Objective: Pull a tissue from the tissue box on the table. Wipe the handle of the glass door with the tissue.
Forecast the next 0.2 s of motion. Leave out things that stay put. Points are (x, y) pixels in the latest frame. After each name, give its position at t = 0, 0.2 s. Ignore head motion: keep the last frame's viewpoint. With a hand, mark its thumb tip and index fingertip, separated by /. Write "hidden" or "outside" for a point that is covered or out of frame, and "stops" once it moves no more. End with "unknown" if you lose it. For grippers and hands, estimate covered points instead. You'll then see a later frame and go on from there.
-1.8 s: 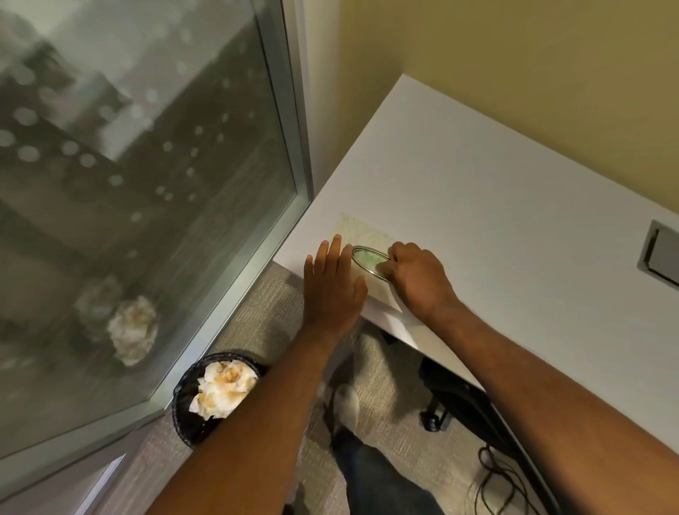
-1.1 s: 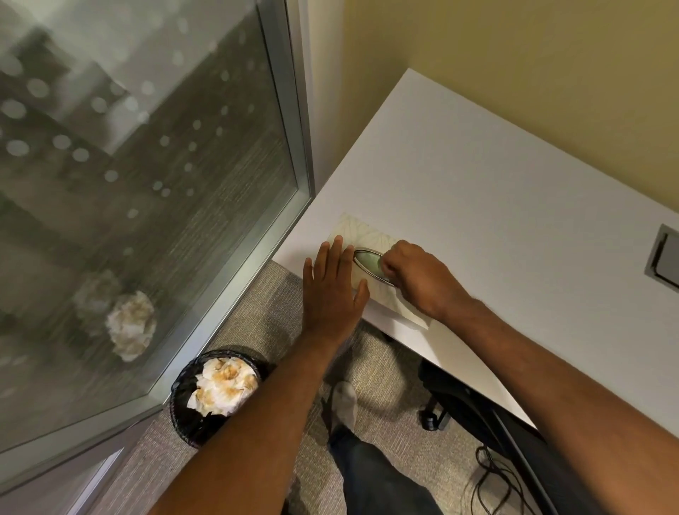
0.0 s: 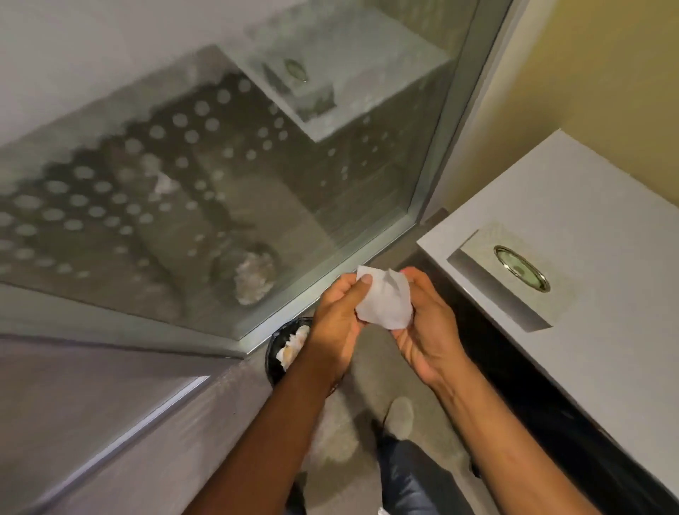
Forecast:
white paper tissue: (384, 298) (235, 349)
left hand: (369, 281)/(380, 279) (208, 323)/(218, 329)
right hand: (397, 280)/(392, 277) (256, 321)/(240, 331)

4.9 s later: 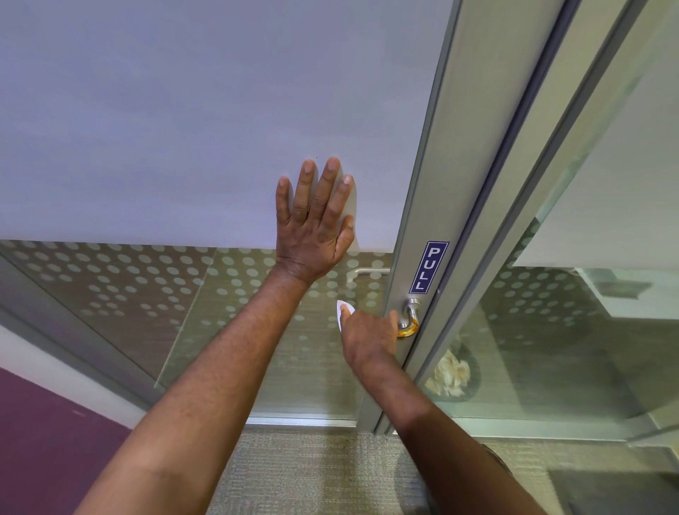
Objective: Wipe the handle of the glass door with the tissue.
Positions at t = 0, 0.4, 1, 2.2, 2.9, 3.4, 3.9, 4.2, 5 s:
white paper tissue: (344, 311) hidden hidden hidden (373, 345) (361, 348) (395, 330) (403, 331) (401, 320)
right hand: (350, 317)/(350, 313) (377, 343)/(370, 329) (379, 345)/(371, 326) (376, 338)/(380, 336) (398, 353)/(383, 323) (370, 337)/(385, 336) (405, 358)/(397, 344) (417, 339)/(413, 330) (406, 311)/(398, 320)

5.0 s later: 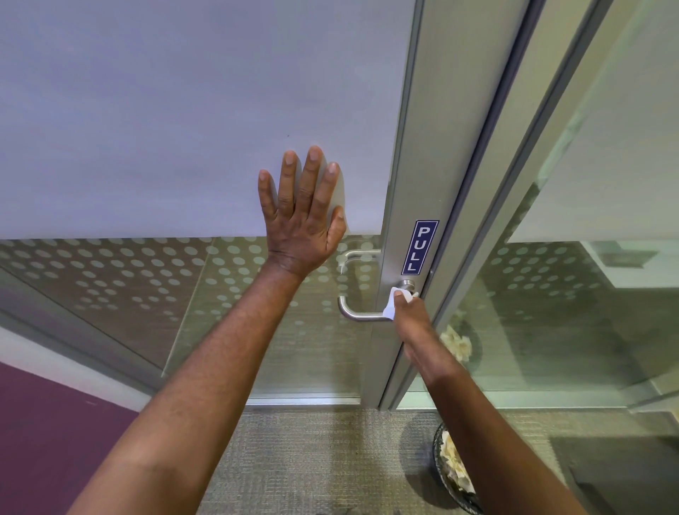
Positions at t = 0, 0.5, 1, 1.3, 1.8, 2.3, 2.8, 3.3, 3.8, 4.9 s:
white paper tissue: (395, 302) (402, 299) (393, 306) (397, 303) (406, 299) (394, 305) (409, 299) (391, 308) (389, 311) hidden
right hand: (399, 293)/(392, 302) (411, 288)/(394, 294) (397, 297)/(388, 312) (404, 289)/(391, 293) (412, 297)/(392, 294) (399, 294)/(387, 308) (413, 291)/(394, 291) (404, 305)/(406, 308) (393, 321)/(397, 303) (344, 306)/(336, 303)

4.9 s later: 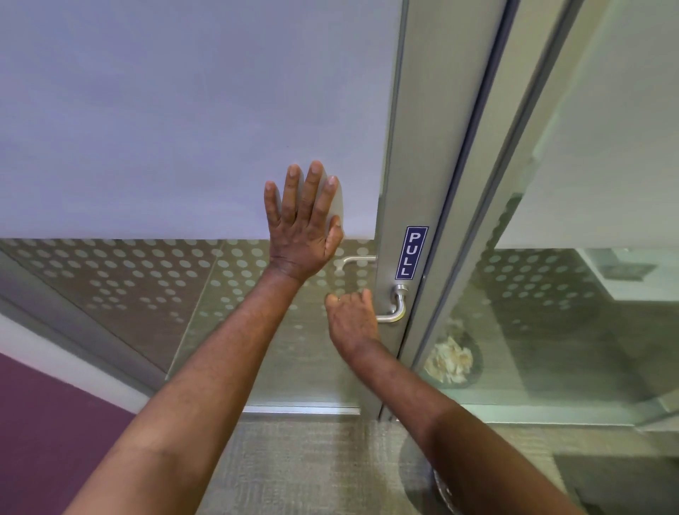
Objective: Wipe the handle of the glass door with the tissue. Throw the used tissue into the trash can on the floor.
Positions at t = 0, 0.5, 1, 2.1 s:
white paper tissue: hidden hidden (375, 326) (488, 368)
left hand: (332, 215)/(323, 173) (332, 218)/(325, 174) (336, 221)/(328, 177) (443, 316)/(430, 279)
right hand: (341, 309)/(333, 306) (346, 321)/(336, 306) (392, 326)/(373, 308) (500, 383)/(489, 365)

